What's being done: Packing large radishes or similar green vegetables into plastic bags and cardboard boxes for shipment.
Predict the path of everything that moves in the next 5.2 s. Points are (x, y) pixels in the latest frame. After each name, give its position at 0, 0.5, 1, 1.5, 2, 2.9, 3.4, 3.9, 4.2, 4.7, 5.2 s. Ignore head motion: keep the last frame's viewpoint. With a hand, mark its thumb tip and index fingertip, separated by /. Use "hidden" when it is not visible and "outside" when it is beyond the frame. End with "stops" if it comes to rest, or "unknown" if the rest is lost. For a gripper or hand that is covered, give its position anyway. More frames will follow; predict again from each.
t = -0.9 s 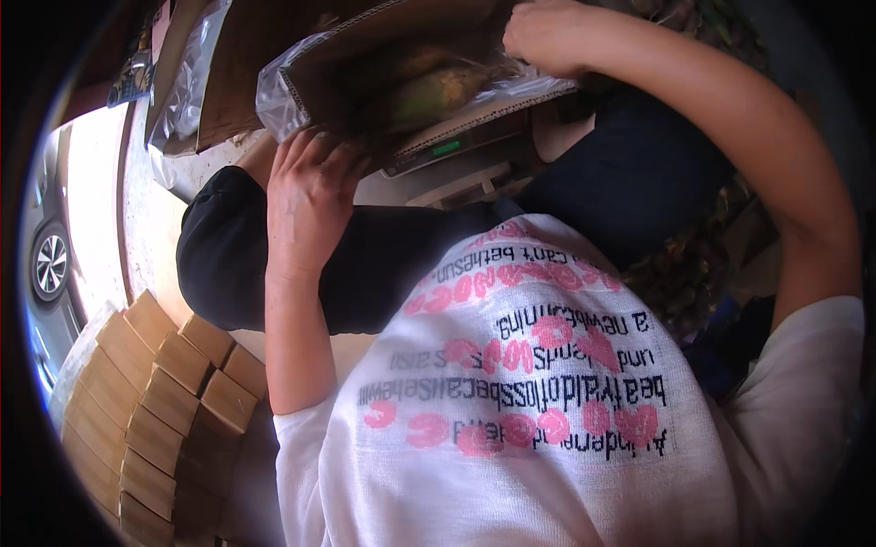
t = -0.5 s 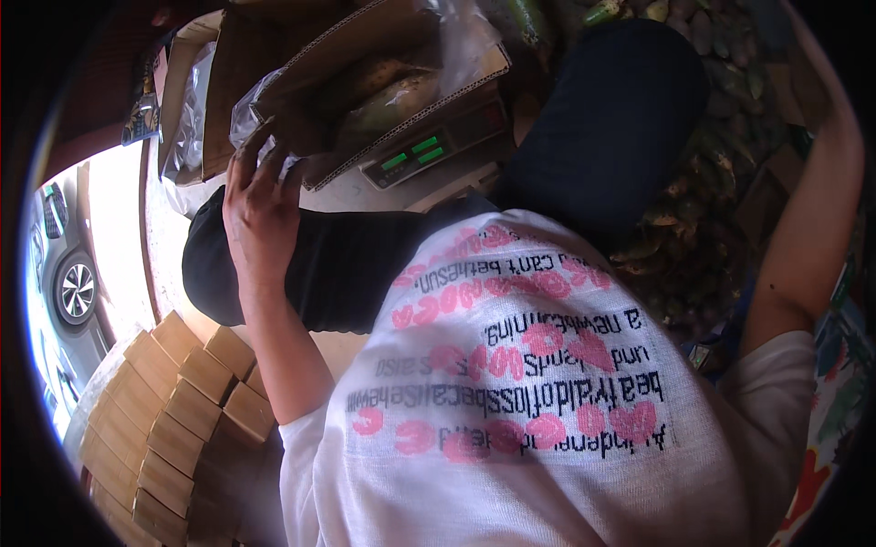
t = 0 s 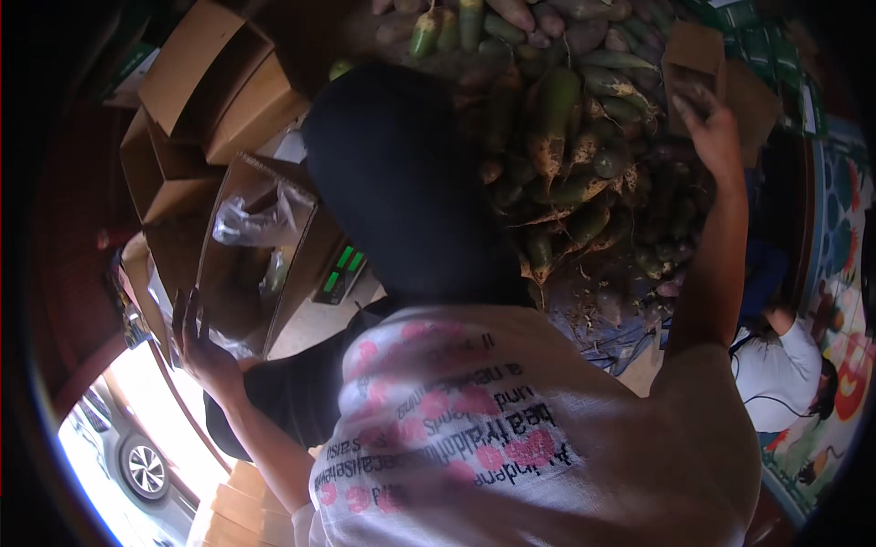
plump green radish: (589, 223) (589, 223) (589, 223) (589, 223) (612, 226) (652, 77) (502, 60) outside (75, 284) (233, 293) (217, 328)
left hand: (201, 330)/(194, 291) (197, 285)/(196, 283) (196, 300)/(168, 280) (192, 284)/(167, 262) (209, 285)/(184, 267) (132, 235)/(99, 214) (149, 288)/(123, 271) (127, 258)/(103, 236) (217, 301)/(222, 294) (218, 354)/(221, 341) (179, 340)/(146, 321)
right hand: (685, 97)/(689, 83) (642, 172)/(643, 166) (516, 275)/(526, 244) (509, 264)/(510, 236) (599, 230)/(615, 236) (687, 77)/(642, 58) (508, 84)/(525, 41) outside (105, 270)/(69, 226) (260, 288)/(227, 267) (151, 275)/(131, 249)

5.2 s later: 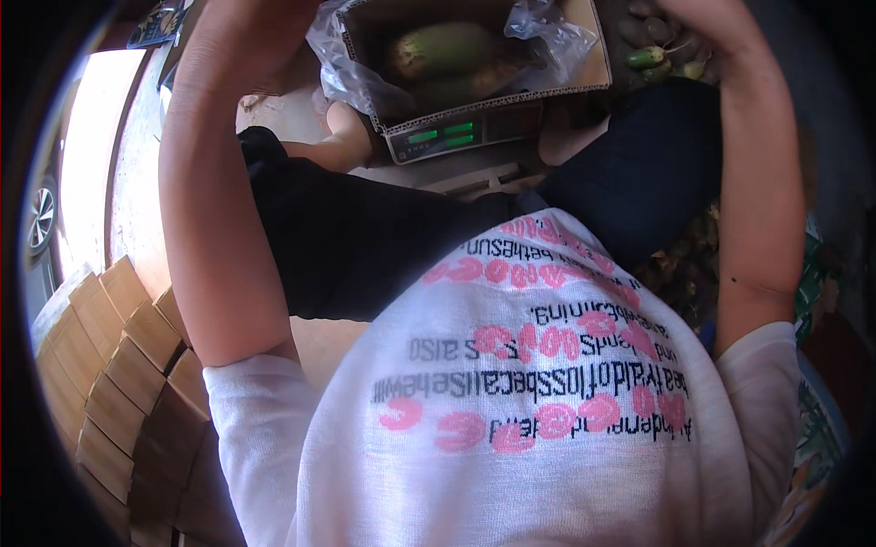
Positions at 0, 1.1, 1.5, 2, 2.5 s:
plump green radish: (442, 51) (384, 63) hidden (721, 183) (673, 116)
left hand: (346, 2)/outside outside outside outside outside
right hand: outside (409, 66)/(396, 43) unknown

